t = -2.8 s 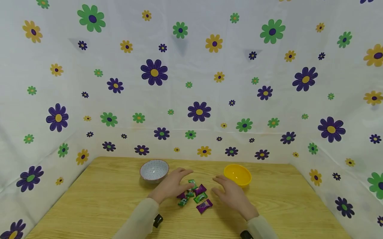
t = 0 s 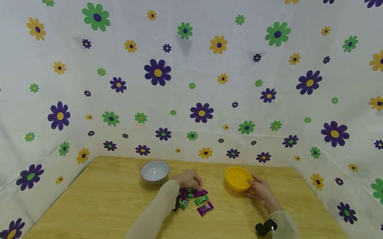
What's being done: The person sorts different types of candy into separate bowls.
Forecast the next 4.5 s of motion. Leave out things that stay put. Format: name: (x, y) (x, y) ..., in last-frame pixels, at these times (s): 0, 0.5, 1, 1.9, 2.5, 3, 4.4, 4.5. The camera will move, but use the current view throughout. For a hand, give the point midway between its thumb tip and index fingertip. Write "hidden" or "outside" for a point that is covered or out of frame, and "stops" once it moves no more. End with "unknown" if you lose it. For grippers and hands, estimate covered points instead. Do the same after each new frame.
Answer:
purple wrapped candy: (201, 193) (202, 190) (207, 184) (227, 175) (237, 183) stops
left hand: (195, 184) (195, 181) (200, 176) (217, 168) (217, 168) (211, 181) (203, 202) (202, 201)

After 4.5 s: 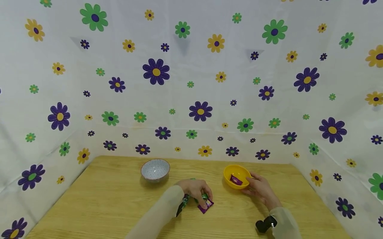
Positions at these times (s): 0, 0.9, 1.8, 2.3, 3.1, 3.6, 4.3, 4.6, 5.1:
purple wrapped candy: (205, 206) (206, 206) (215, 193) (226, 175) (231, 174) (231, 178) (235, 179) stops
left hand: (202, 199) (204, 198) (211, 184) (218, 167) (220, 164) (221, 167) (211, 166) (203, 167) (184, 174)

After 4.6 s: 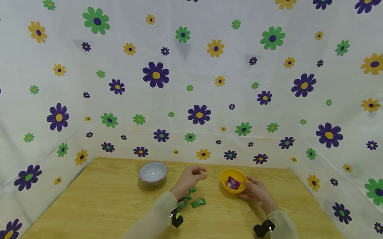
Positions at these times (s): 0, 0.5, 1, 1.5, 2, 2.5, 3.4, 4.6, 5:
purple wrapped candy: (180, 195) (180, 195) (180, 195) (180, 195) (180, 196) (179, 195) (180, 195) (194, 185) (206, 181)
left hand: (201, 170) (182, 177) (172, 183) (174, 185) (177, 187) (177, 189) (177, 189) (189, 177) (199, 174)

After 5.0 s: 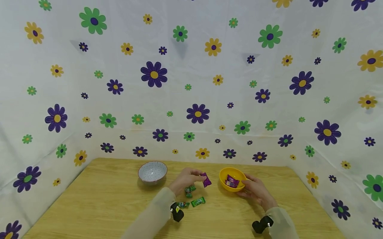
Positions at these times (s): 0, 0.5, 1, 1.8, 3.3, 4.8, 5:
purple wrapped candy: (206, 180) (212, 179) (222, 177) (230, 181) stops
left hand: (199, 173) (205, 172) (214, 170) (220, 173) (196, 170) (146, 160) (140, 160)

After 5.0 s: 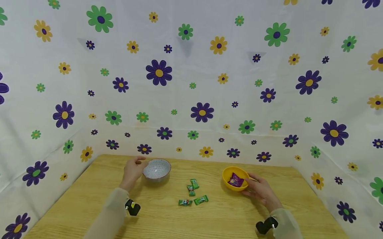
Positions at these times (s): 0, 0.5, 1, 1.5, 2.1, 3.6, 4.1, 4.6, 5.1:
green wrapped candy: (201, 200) (201, 200) (201, 200) (201, 200) (201, 200) (201, 200) (201, 197) (200, 190) (196, 186)
right hand: (237, 173) (241, 170) (234, 167) (215, 174) (199, 183) (195, 195) (196, 191) (194, 185) (191, 180)

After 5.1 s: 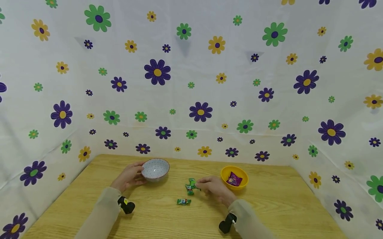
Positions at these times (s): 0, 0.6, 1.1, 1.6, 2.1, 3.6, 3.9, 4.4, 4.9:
green wrapped candy: (195, 186) (182, 178) (171, 173) (163, 169) (159, 170) (156, 175) stops
right hand: (190, 179) (177, 174) (167, 169) (160, 166) (156, 165) (177, 166) (182, 167) (186, 172) (186, 176)

